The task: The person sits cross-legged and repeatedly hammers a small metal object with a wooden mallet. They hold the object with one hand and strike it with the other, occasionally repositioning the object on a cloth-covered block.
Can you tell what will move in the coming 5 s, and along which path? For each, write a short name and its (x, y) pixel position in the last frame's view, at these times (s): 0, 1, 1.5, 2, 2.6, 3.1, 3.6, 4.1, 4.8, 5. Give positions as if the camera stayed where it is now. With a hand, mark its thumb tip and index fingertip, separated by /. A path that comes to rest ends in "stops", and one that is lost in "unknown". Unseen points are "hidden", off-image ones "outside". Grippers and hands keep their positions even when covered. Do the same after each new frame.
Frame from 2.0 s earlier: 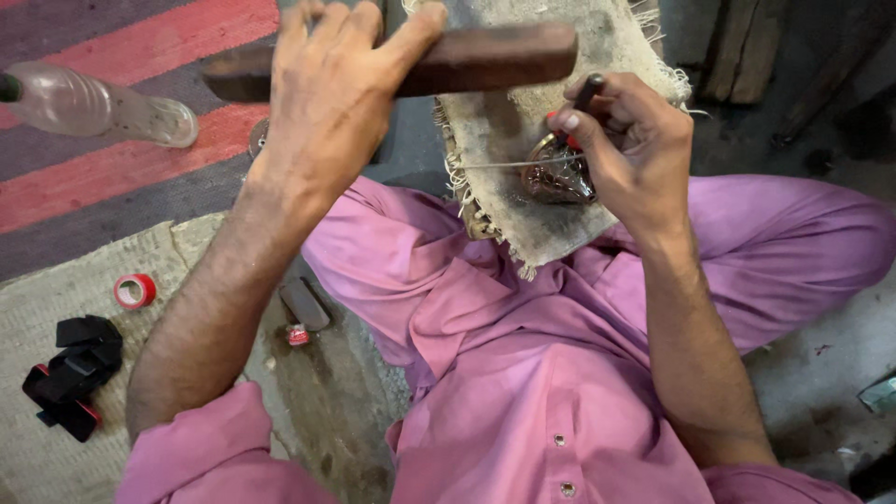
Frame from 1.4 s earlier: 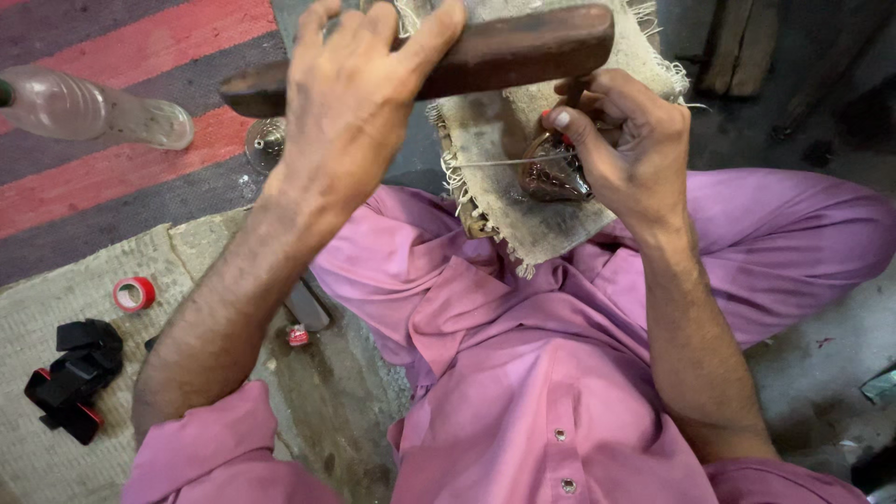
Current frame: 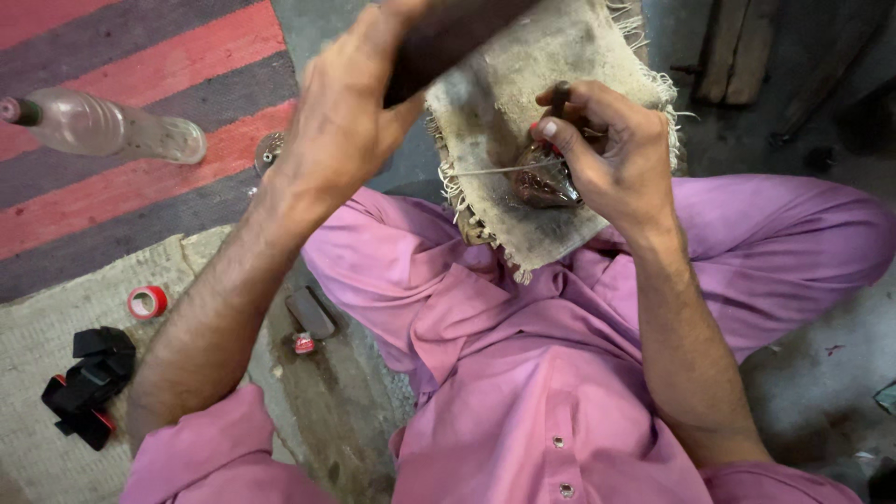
dark wooden mallet stick: (427, 53) (381, 217) (398, 198) (398, 164) (410, 171) (400, 169) (387, 163) (398, 164) (387, 160) (392, 172)
small metal chisel with red tape: (552, 115) (508, 127) (502, 124) (497, 128) (505, 129) (503, 128) (506, 129) (510, 126) (508, 121) (514, 111)
left hand: (411, 84)/(429, 4) (423, 234)/(391, 219) (432, 216)/(396, 202) (422, 187)/(378, 140) (414, 189)/(374, 131) (406, 191)/(377, 134) (406, 187)/(368, 132) (405, 189)/(376, 130) (401, 181)/(370, 119) (393, 197)/(374, 129)
right hand: (546, 124)/(544, 102) (518, 145)/(509, 128) (504, 141)/(488, 130) (506, 144)/(484, 119) (510, 145)/(502, 128) (509, 146)/(494, 129) (508, 149)/(499, 132) (513, 146)/(505, 128) (512, 130)/(492, 115) (515, 121)/(503, 119)

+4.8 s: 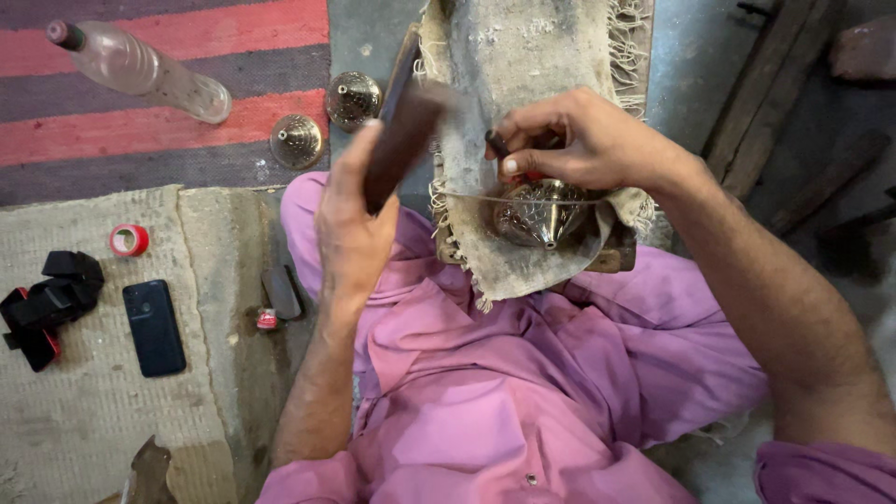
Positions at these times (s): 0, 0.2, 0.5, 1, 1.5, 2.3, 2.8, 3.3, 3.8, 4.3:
dark wooden mallet stick: (389, 165) (392, 179) (397, 180) (404, 171) (412, 164) (410, 159) (403, 154) (403, 147) (390, 171) (383, 237)
small metal chisel with red tape: (508, 158) (515, 150) (529, 161) (521, 156) (519, 159) (519, 162) (520, 163) (525, 154) (539, 137) (666, 202)
left hand: (398, 189)/(382, 124) (388, 201)/(385, 134) (419, 206)/(384, 154) (416, 200)/(385, 143) (406, 191)/(402, 125) (401, 189)/(405, 119) (402, 184)/(398, 113) (414, 177)/(393, 107) (382, 188)/(389, 129) (408, 264)/(395, 224)
right hand: (511, 167)/(495, 149) (514, 160)/(505, 155) (528, 173)/(522, 160) (521, 170)/(516, 151) (519, 173)/(511, 149) (521, 175)/(513, 153) (522, 171)/(509, 155) (518, 163)/(522, 159) (536, 143)/(538, 139) (666, 197)/(672, 185)

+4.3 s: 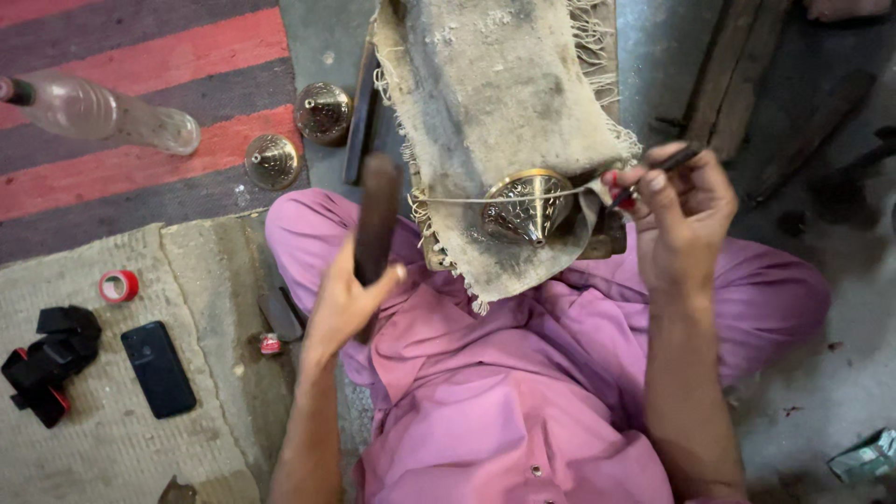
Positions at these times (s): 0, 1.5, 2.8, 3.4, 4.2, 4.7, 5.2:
dark wooden mallet stick: (372, 249) (464, 356) (371, 262) (403, 144) (394, 151) (383, 145) (397, 144)
small metal chisel with red tape: (652, 176) (585, 183) (528, 157) stops
engraved brass cone: (529, 206) (530, 192) (515, 217) stops
left hand: (403, 271)/(384, 232) (537, 205)/(491, 167) (389, 307)/(379, 262) (377, 157)/(400, 96) (385, 179)/(376, 111) (391, 169)/(373, 113) (378, 152)/(394, 116)
right hand: (652, 171)/(657, 158) (596, 166)/(579, 161) (525, 157)/(532, 145) (520, 165)/(528, 152) (526, 159)/(527, 151) (528, 162)/(534, 154) (530, 161)/(529, 146)

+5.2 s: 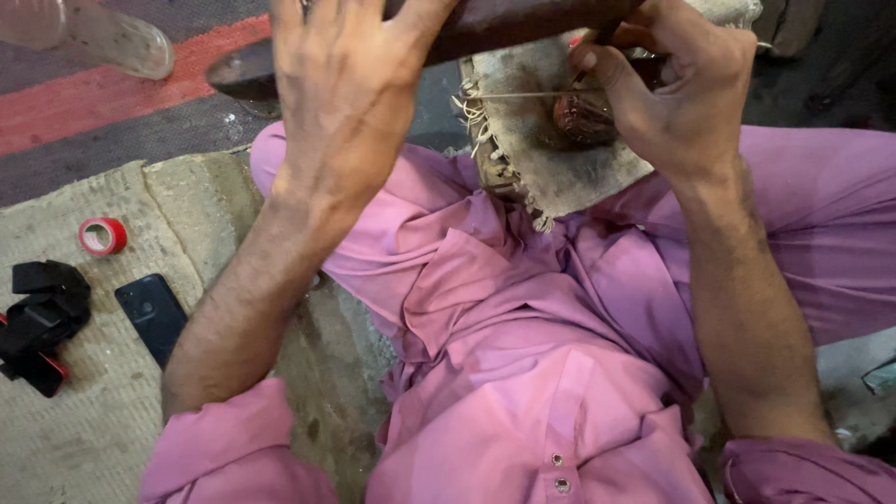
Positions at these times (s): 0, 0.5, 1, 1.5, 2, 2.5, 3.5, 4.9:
dark wooden mallet stick: (434, 31) (448, 27) (439, 26) (446, 57) (433, 29) (435, 23) (432, 17) hidden
small metal chisel with red tape: (591, 46) (590, 39) (587, 43) (599, 24) (589, 39) (598, 31) stops
left hand: (408, 46)/outside (425, 51)/outside (404, 36)/outside (438, 107)/(418, 14) (393, 59)/outside (413, 54)/outside (410, 45)/outside unknown
right hand: (594, 50)/(598, 26) (590, 47)/(592, 22) (594, 50)/(592, 27) (594, 39)/(592, 15) (590, 49)/(592, 34) (593, 39)/(605, 23) (581, 34)/(589, 22) (595, 47)/(598, 22)

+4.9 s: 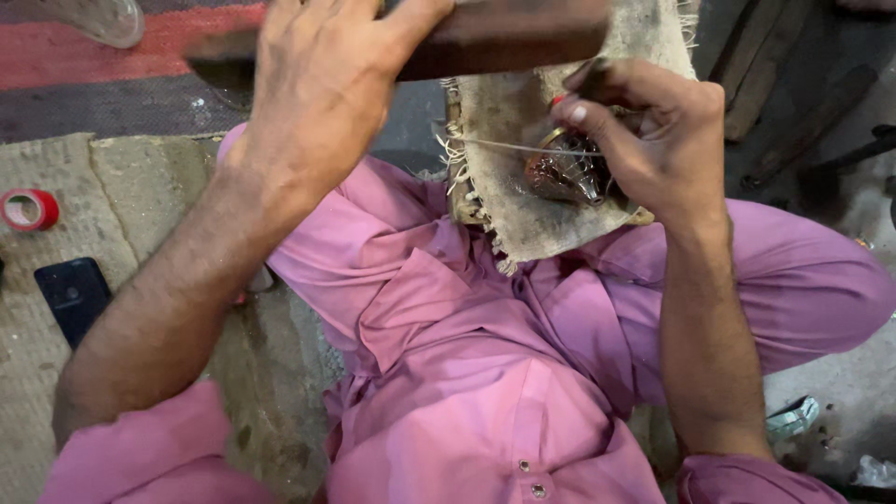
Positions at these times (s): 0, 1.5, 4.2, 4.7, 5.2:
dark wooden mallet stick: hidden (427, 31) hidden (480, 15) (468, 1)
right hand: (570, 106)/(576, 84) (571, 101)/(574, 80) (582, 104)/(597, 86) (578, 102)/(588, 76) (572, 110)/(584, 98)

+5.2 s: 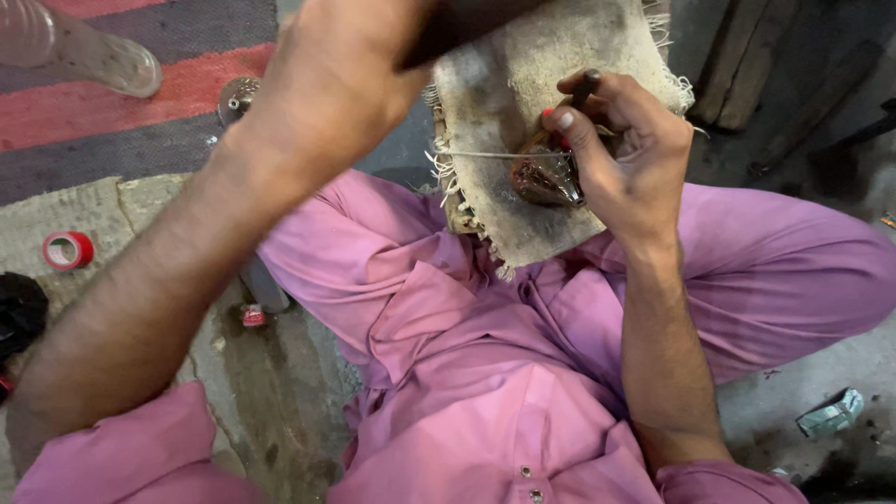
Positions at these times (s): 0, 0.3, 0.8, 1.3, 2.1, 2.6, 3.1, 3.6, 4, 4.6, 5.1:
dark wooden mallet stick: (448, 25) (415, 63) (364, 206) (383, 197) (399, 136) (404, 141) (406, 137) (383, 126) (388, 128) (403, 131) (394, 139)
small metal chisel with red tape: (571, 106) (632, 89) (521, 105) (496, 105) (507, 101) (511, 102) (513, 104) (517, 105) (519, 106) (521, 98) (513, 110)
left hand: (409, 29)/outside (397, 111)/(403, 23) (402, 232)/(367, 210) (425, 221)/(386, 200) (420, 173)/(372, 106) (408, 172)/(374, 100) (413, 169)/(373, 100) (403, 170)/(376, 96) (406, 162)/(377, 93) (416, 172)/(379, 92) (397, 174)/(356, 103)
right hand: (563, 115)/(574, 103) (632, 82)/(635, 63) (529, 122)/(515, 100) (501, 129)/(482, 98) (513, 122)/(495, 95) (520, 124)/(502, 102) (525, 126)/(509, 112) (528, 125)/(508, 113) (532, 129)/(513, 122) (524, 111)/(501, 100) (520, 123)/(499, 109)

